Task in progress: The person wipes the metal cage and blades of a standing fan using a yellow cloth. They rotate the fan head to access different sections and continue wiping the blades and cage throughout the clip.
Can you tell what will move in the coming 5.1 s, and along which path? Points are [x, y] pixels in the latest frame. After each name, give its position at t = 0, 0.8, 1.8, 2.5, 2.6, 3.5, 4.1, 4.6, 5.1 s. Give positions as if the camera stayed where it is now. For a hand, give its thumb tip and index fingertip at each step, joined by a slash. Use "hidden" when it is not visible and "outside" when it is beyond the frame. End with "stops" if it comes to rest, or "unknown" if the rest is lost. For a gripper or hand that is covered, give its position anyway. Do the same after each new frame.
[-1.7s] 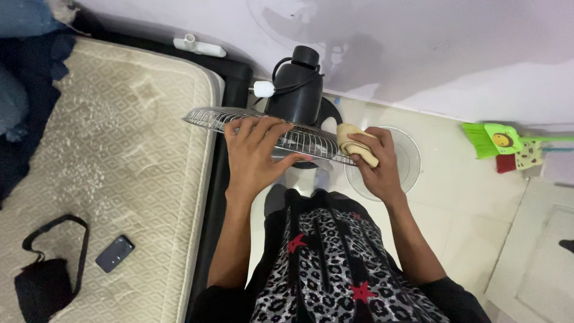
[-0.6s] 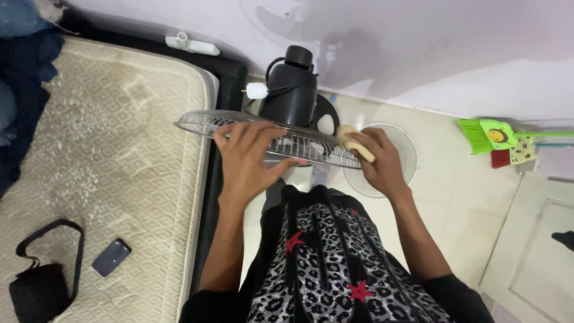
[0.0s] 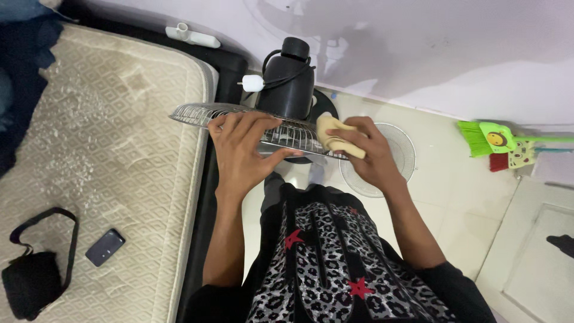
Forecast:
yellow cloth: [337, 135] [314, 132] [319, 138] [352, 147] [344, 145] [304, 126] [373, 136] [363, 114] [339, 97]
black standing fan with wire cage: [283, 118] [282, 119] [283, 120] [282, 117] [283, 117] [280, 103] [311, 100] [330, 89] [326, 75]
left hand: [299, 151]/[276, 126] [300, 155]/[276, 128] [297, 150]/[280, 123] [300, 149]/[277, 120] [301, 148]/[278, 120] [264, 125]/[257, 99] [289, 119]/[285, 98] [317, 111]/[310, 86] [313, 101]/[309, 77]
right hand: [334, 152]/[331, 133] [310, 152]/[304, 130] [317, 151]/[308, 135] [338, 159]/[345, 141] [334, 159]/[338, 140] [292, 142]/[293, 122] [359, 143]/[368, 127] [348, 126]/[356, 105] [322, 114]/[328, 95]

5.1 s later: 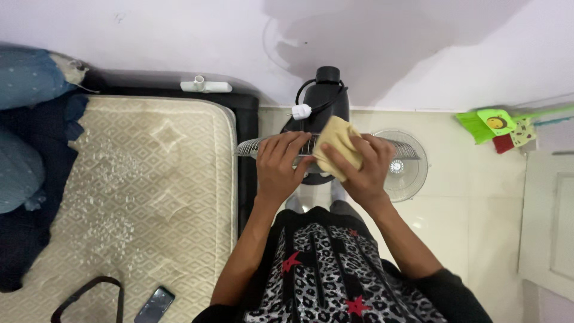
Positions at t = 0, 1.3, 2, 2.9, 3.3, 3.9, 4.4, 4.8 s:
yellow cloth: [337, 147] [338, 148] [336, 149] [349, 151] [338, 150] [363, 153] [338, 153] [360, 151]
black standing fan with wire cage: [321, 130] [312, 134] [295, 134] [301, 133] [303, 131] [299, 131] [292, 133] [294, 135]
left hand: [314, 155]/[306, 135] [305, 146]/[292, 130] [291, 150]/[272, 134] [288, 150]/[272, 135] [285, 150]/[270, 134] [278, 151]/[265, 133] [289, 156]/[275, 136] [287, 156]/[274, 137]
right hand: [324, 162]/[326, 148] [325, 161]/[326, 156] [320, 157]/[320, 154] [324, 165]/[337, 150] [320, 164]/[323, 158] [342, 167]/[352, 156] [325, 169]/[330, 152] [343, 166]/[354, 143]

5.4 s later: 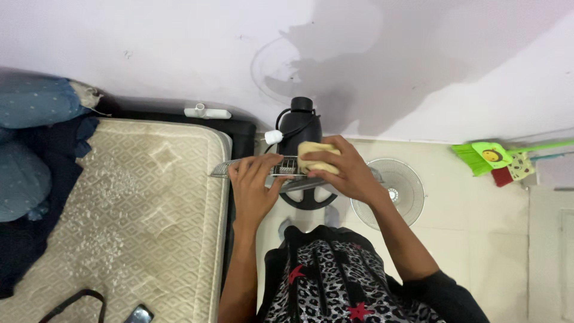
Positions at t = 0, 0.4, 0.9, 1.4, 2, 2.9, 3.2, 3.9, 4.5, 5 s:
yellow cloth: [317, 157] [361, 166] [306, 161] [347, 167] [330, 156] [333, 176] [331, 177] [325, 177] [297, 175] [340, 173]
black standing fan with wire cage: [298, 154] [300, 160] [304, 161] [299, 163] [316, 166] [335, 162] [334, 161] [335, 163] stops
left hand: [288, 174]/[279, 159] [290, 181]/[280, 163] [290, 183]/[281, 164] [284, 189]/[276, 168] [314, 183]/[301, 154] [338, 201]/[350, 170] [332, 199]/[345, 172] [331, 201]/[339, 172] [302, 191]/[311, 169] [344, 191]/[355, 170]
right hand: [310, 176]/[304, 157] [355, 177]/[355, 161] [298, 174]/[294, 159] [342, 175]/[338, 163] [332, 153]/[325, 145] [353, 168]/[356, 149] [352, 162]/[357, 160] [356, 163]/[357, 163] [356, 159]/[366, 161] [376, 155]/[372, 159]

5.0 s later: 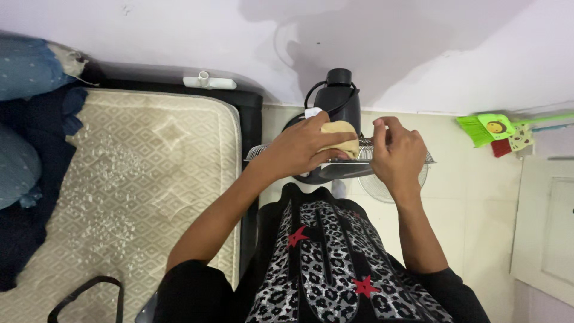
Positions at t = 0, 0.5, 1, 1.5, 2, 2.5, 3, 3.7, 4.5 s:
yellow cloth: [340, 139] [286, 141] [352, 134] [289, 135] [316, 132] [263, 136] [324, 129] [277, 138] [288, 139]
black standing fan with wire cage: [338, 133] [338, 134] [349, 128] [342, 129] [329, 126] [328, 126] [345, 125] stops
left hand: [344, 159]/[357, 137] [293, 155]/[300, 134] [359, 155]/[368, 132] [297, 149]/[303, 126] [326, 150]/[330, 126] [273, 146]/[275, 124] [330, 143]/[336, 122] [285, 151]/[288, 129] [296, 153]/[299, 129]
right hand: [380, 121]/[376, 126] [381, 120]/[379, 128] [390, 114]/[379, 123] [371, 115]/[370, 124] [351, 113]/[353, 121] [347, 113]/[353, 120] [344, 124]/[350, 125] [351, 111]/[356, 120] [358, 110]/[362, 118]

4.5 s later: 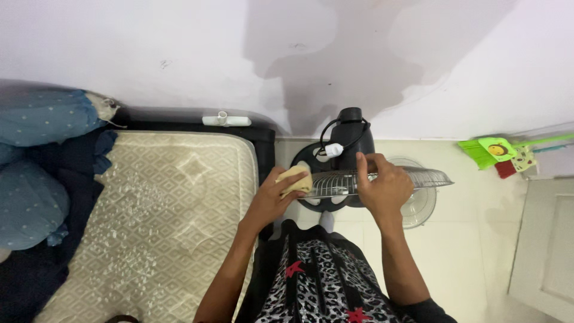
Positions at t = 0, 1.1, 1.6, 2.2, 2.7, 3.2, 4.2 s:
yellow cloth: [295, 181] [301, 175] [328, 174] [291, 178] [328, 176] [295, 178] [312, 176]
left hand: [304, 194]/[305, 172] [308, 189]/[310, 168] [336, 190]/[341, 167] [301, 189]/[301, 168] [337, 193]/[341, 170] [303, 187]/[304, 166] [320, 191]/[324, 167]

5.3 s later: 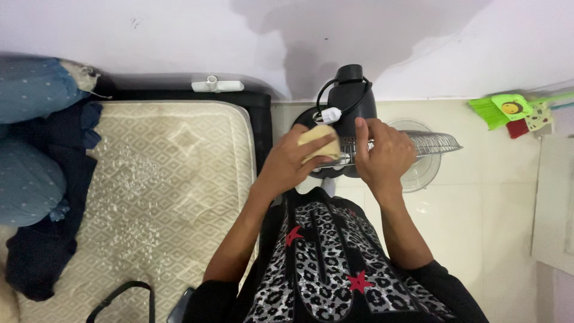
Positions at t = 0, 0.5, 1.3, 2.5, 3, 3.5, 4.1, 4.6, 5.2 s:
yellow cloth: [319, 144] [296, 145] [317, 146] [315, 145] [307, 145] [284, 151] [315, 148] [322, 153] [305, 153]
left hand: [328, 160]/[333, 136] [305, 159]/[309, 138] [327, 161]/[330, 136] [326, 160]/[330, 135] [316, 159]/[320, 135] [295, 164]/[294, 141] [328, 166]/[330, 137] [334, 174]/[334, 145] [315, 170]/[314, 146]

